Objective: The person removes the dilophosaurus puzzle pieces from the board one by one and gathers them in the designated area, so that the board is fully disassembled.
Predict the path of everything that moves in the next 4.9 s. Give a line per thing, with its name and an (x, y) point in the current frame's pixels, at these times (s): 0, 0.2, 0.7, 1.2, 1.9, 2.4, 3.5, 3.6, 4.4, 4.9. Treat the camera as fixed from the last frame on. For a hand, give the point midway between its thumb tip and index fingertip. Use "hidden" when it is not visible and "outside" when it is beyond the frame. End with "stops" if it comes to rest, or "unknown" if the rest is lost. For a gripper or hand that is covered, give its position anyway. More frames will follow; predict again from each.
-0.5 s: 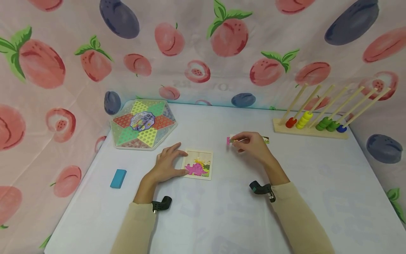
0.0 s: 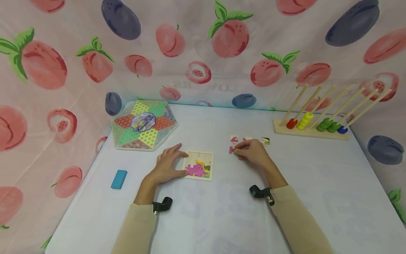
right hand: (236, 150) (235, 150) (235, 152) (234, 152) (218, 152) (200, 160) (200, 162) (200, 162) stops

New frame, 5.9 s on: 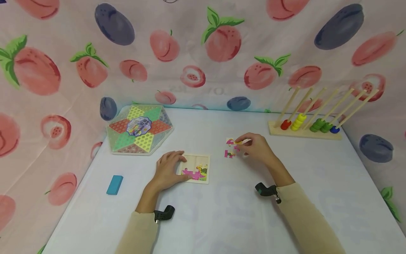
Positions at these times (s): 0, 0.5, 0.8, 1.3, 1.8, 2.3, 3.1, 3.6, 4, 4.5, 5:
yellow and pink cross-shaped puzzle piece: (239, 145) (244, 154) stops
right hand: (237, 144) (245, 153) (246, 153) (245, 154) (246, 155) (245, 154) (226, 151) (204, 163) (200, 168) stops

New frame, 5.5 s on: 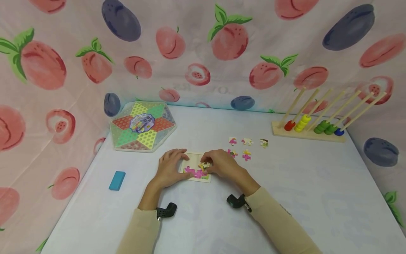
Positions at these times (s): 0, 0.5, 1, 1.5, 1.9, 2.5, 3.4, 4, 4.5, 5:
yellow, cream and green puzzle piece: (204, 166) (204, 166) (208, 159) (237, 145) (258, 145) (265, 154) stops
right hand: (204, 168) (203, 167) (207, 160) (236, 148) (259, 148) (268, 155) (266, 155) stops

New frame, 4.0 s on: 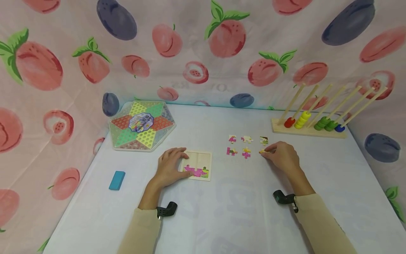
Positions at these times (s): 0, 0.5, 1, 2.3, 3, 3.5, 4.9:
right hand: (265, 154) (265, 155) (264, 152) (197, 163) (192, 167) stops

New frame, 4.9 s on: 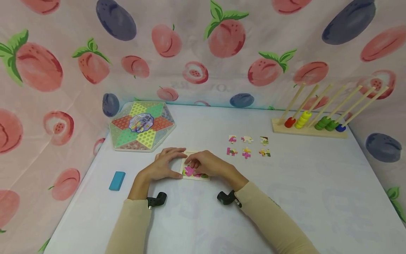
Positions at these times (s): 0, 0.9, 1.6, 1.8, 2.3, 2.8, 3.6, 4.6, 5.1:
pink and lime corner puzzle piece: (188, 171) (189, 170) (192, 166) (197, 156) (226, 143) (232, 154) (230, 168) stops
right hand: (191, 168) (192, 169) (195, 164) (202, 154) (225, 143) (231, 153) (231, 167) stops

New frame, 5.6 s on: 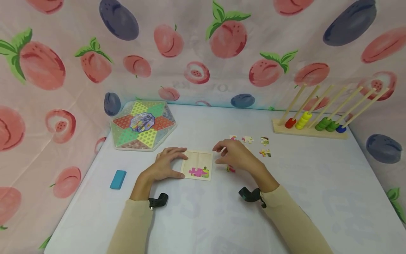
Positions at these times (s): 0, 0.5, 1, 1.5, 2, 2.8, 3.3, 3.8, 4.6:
right hand: (216, 156) (201, 160) (196, 168) (196, 170) stops

